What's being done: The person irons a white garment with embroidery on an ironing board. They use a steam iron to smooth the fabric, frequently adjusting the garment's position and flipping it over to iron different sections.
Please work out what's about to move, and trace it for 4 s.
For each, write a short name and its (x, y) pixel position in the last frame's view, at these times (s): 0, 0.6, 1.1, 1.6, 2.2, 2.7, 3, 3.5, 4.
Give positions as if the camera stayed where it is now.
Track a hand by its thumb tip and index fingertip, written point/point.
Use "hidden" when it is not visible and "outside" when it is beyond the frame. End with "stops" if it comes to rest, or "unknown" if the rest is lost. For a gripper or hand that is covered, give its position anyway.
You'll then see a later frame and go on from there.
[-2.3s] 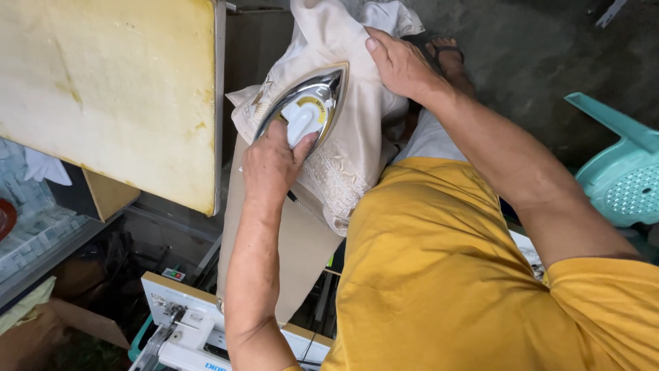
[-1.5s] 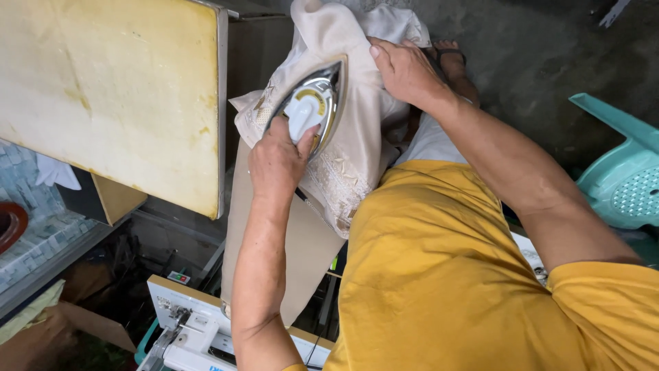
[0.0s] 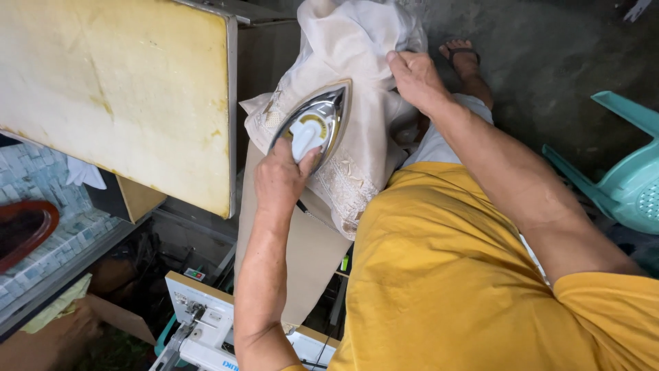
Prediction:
chrome iron with white handle: (309, 132) (314, 127) (277, 228) (299, 253) (295, 242) (276, 235) stops
white embroidered garment: (355, 113) (361, 115) (334, 116) (333, 107) (334, 108) (326, 110) (330, 132) (334, 123) (344, 107)
left hand: (318, 150)/(289, 146) (320, 145)/(290, 135) (270, 233)/(264, 240) (291, 262)/(292, 266) (291, 250)/(290, 256) (370, 210)/(328, 202) (324, 191)/(321, 182) (319, 204)/(314, 198) (341, 157)/(339, 147)
right hand: (391, 52)/(411, 72) (393, 51)/(412, 69) (328, 194)/(309, 183) (322, 174)/(315, 177) (322, 155)/(313, 156) (314, 168)/(313, 167) (309, 119)/(282, 121) (324, 43)/(311, 33) (367, 76)/(363, 65)

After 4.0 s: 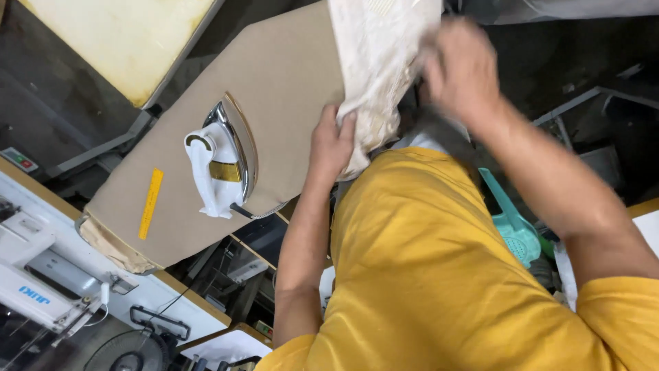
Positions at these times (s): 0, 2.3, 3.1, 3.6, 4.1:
white embroidered garment: (379, 67) (342, 135) (356, 98) (405, 84) (497, 67)
right hand: (428, 53)/(428, 40) (330, 100)/(356, 97) (311, 78)/(316, 69) (344, 124)/(371, 84) (554, 94)/(561, 74)

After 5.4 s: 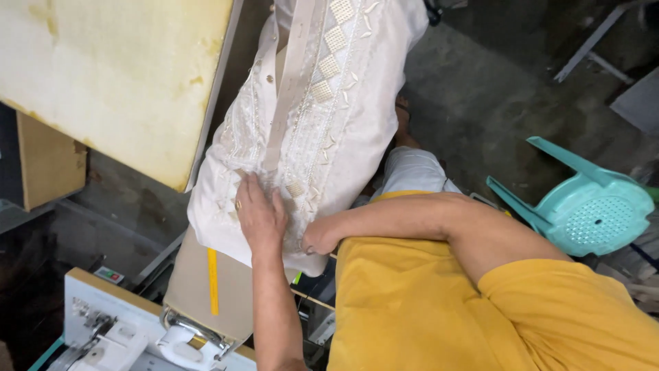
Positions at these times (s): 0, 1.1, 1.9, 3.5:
chrome iron with white handle: (194, 342) (194, 342) (194, 342) (203, 327)
white embroidered garment: (309, 124) (309, 111) (304, 145) (259, 179)
left hand: (273, 190)/(253, 175) (278, 180)/(246, 184) (289, 209)/(260, 202) (204, 334)/(197, 336)

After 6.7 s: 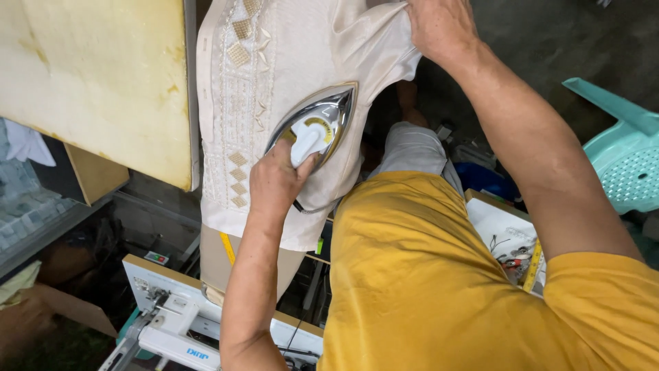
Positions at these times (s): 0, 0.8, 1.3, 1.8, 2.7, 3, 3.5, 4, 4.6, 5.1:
chrome iron with white handle: (311, 132) (295, 105) (289, 104) (285, 82) (287, 39) (283, 43) (250, 97) (227, 264) (243, 296) (228, 283)
white embroidered garment: (283, 93) (287, 54) (291, 44) (300, 139) (299, 123) (296, 123) (304, 98) (289, 124) (285, 111) (289, 122)
left hand: (315, 154)/(288, 145) (299, 129)/(271, 130) (292, 126)/(265, 120) (289, 111)/(259, 102) (291, 62)/(257, 52) (285, 67)/(251, 52) (255, 121)/(227, 123) (220, 272)/(220, 279) (238, 301)/(234, 303) (227, 295)/(225, 297)
right hand: (415, 0)/(412, 9) (412, 38)/(415, 41) (381, 14)/outside (379, 10)/(380, 22) (378, 15)/(383, 21) (379, 14)/(384, 23) (393, 17)/(390, 5) (267, 191)/(235, 174) (210, 160)/(216, 160) (232, 203)/(236, 209)

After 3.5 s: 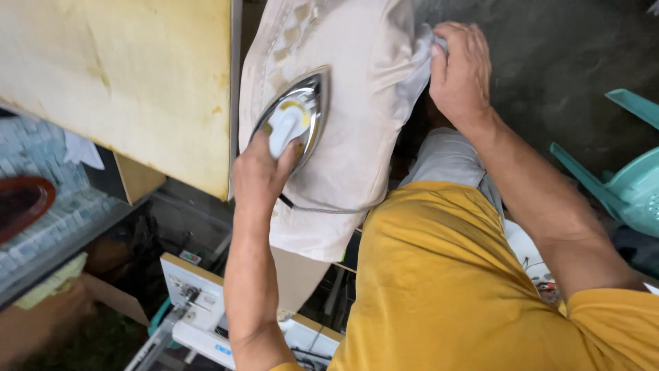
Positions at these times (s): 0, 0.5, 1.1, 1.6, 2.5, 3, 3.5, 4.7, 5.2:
chrome iron with white handle: (290, 121) (236, 294) (243, 331) (237, 315) (293, 75) (324, 8) outside outside (216, 354)
white embroidered garment: (340, 118) (323, 140) (318, 125) (322, 136) stops
left hand: (294, 143)/(269, 144) (255, 277)/(255, 283) (269, 304)/(266, 305) (260, 299)/(258, 299) (298, 108)/(274, 92) (311, 80)/(279, 72) (328, 7)/(291, 6) (263, 324)/(274, 326) (241, 315)/(250, 317)
right hand: (432, 48)/(429, 34) (300, 202)/(271, 186) (247, 171)/(253, 171) (268, 212)/(271, 218) (377, 36)/outside (396, 33)/(398, 4) (396, 33)/(396, 7) unknown

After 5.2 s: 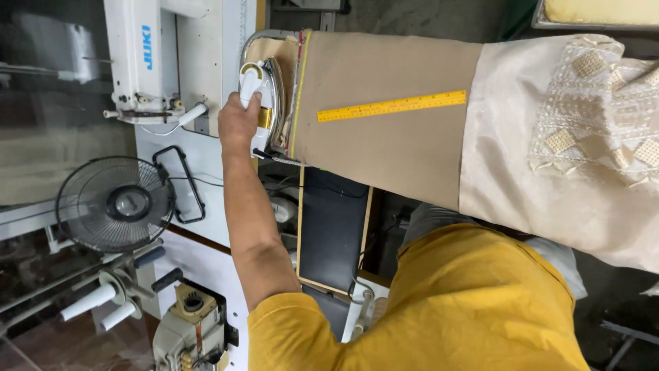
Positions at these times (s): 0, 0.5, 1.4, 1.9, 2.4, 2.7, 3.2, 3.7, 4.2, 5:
chrome iron with white handle: (262, 108) (309, 114) (386, 148) (439, 172) stops
white embroidered garment: (577, 144) (595, 184) outside (629, 173) (635, 167) outside outside (622, 173) (656, 185) outside
left hand: (258, 93)/(245, 102) (347, 117)/(329, 102) (586, 186)/(569, 175) (612, 124)/(596, 111) (525, 134)/(498, 133) (617, 223)/(588, 193) outside (525, 173)/(507, 161) (657, 178)/(639, 130) (648, 198)/outside

